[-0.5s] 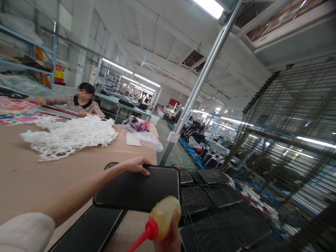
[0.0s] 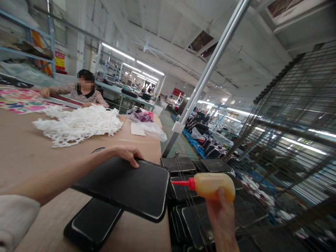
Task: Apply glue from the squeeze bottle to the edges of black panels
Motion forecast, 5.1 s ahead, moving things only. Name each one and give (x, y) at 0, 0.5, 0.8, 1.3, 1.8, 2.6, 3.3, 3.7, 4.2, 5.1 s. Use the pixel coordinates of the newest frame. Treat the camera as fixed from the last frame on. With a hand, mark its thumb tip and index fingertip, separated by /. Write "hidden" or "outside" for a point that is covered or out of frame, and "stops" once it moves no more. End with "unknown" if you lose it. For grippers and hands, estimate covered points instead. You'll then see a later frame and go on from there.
glue squeeze bottle with red nozzle: (212, 186) (206, 192) (206, 196) (208, 200) (212, 209) (205, 211) (198, 210) (195, 210) (192, 210) (190, 195)
black rounded panel: (126, 185) (123, 191) (122, 192) (119, 189) (117, 188) (122, 201) (129, 202) (134, 200) (139, 194) (140, 197)
left hand: (136, 169)/(144, 166) (138, 156)/(143, 155) (133, 169)/(141, 166) (132, 172)/(139, 174) (132, 172)/(137, 174) (138, 176)/(142, 179) (143, 174)/(145, 179) (146, 172)/(146, 178) (148, 169)/(146, 175) (145, 174)/(144, 174)
right hand: (220, 187)/(219, 181) (213, 192)/(214, 183) (214, 199)/(213, 191) (215, 204)/(219, 191) (208, 216)/(214, 217) (204, 216)/(214, 208) unknown

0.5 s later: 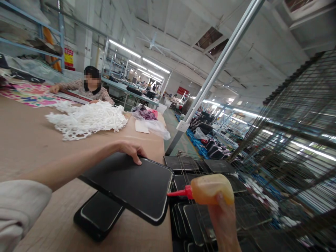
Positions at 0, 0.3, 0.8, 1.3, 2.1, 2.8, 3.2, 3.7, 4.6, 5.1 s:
glue squeeze bottle with red nozzle: (210, 190) (210, 194) (211, 198) (214, 207) (207, 208) (201, 207) (198, 206) (195, 207) (193, 192) (181, 201)
black rounded panel: (129, 184) (128, 184) (126, 182) (123, 181) (128, 193) (134, 195) (139, 193) (143, 188) (144, 191) (149, 183)
left hand: (143, 152)/(148, 151) (139, 164)/(146, 161) (138, 166)/(144, 169) (138, 167)/(142, 169) (143, 171)/(146, 174) (148, 169)/(149, 174) (151, 167)/(150, 173) (153, 165)/(151, 171) (149, 169)/(149, 169) (150, 162)/(158, 162)
right hand: (217, 191)/(218, 182) (218, 197)/(217, 190) (218, 203)/(222, 190) (210, 213)/(216, 215) (206, 212)/(217, 207) unknown

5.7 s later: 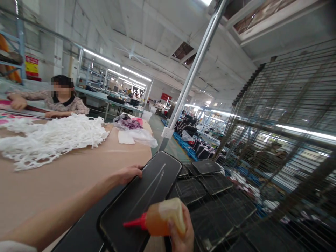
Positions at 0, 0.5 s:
glue squeeze bottle with red nozzle: (163, 217) (186, 200)
left hand: (141, 179)/(151, 176) (147, 179)/(158, 175)
right hand: (179, 211)/(183, 198) (195, 201)/(200, 193)

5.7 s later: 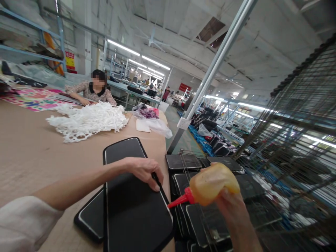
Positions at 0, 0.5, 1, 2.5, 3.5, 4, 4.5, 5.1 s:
glue squeeze bottle with red nozzle: (212, 184) (208, 191) (212, 198) (213, 205) (217, 211) (218, 211) (210, 206) (202, 201)
black rounded panel: (134, 203) (121, 220) (113, 221) (123, 201) (118, 190) (112, 201) (113, 206) (116, 208)
left hand: (158, 192)/(161, 194) (154, 213)/(155, 209) (145, 203)/(146, 202) (145, 176)/(142, 178) (142, 167)/(138, 171) (142, 165)/(139, 169) (142, 165)/(141, 172) (142, 165)/(144, 171)
right hand: (222, 187)/(217, 165) (220, 191)/(208, 169) (222, 200)/(218, 174) (221, 208)/(223, 196) (211, 221)/(222, 218) (219, 215)/(230, 209) unknown

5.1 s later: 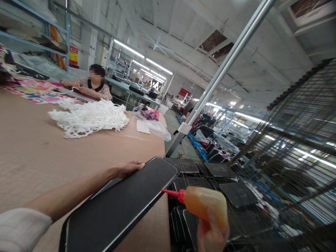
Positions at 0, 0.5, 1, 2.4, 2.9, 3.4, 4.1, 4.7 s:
glue squeeze bottle with red nozzle: (204, 204) (202, 205) hidden (200, 212) hidden hidden (183, 216) (171, 196)
black rounded panel: (121, 206) (127, 206) (136, 202) (143, 181) (143, 173) (146, 172) (149, 169) (155, 162)
left hand: (147, 166)/(147, 172) (149, 165)/(149, 171) (152, 163)/(151, 168) (145, 156)/(146, 159) (137, 153)/(139, 155) (137, 153)/(138, 156) (132, 152)/(136, 153) (144, 167)/(144, 164)

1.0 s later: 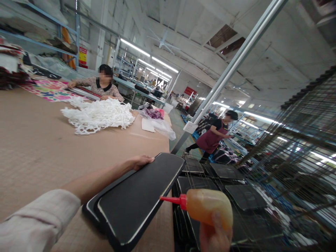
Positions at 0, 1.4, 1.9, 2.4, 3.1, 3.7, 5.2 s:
glue squeeze bottle with red nozzle: hidden (205, 211) hidden hidden (188, 214) (176, 194) (223, 193)
black rounded panel: (142, 197) (148, 177) (148, 170) (151, 169) (153, 166) (160, 160) (139, 176)
left hand: (157, 160)/(156, 166) (151, 153)/(151, 157) (142, 151)/(144, 153) (142, 150)/(144, 153) (138, 149)/(141, 150) (149, 164)/(150, 161) (153, 164)/(159, 164)

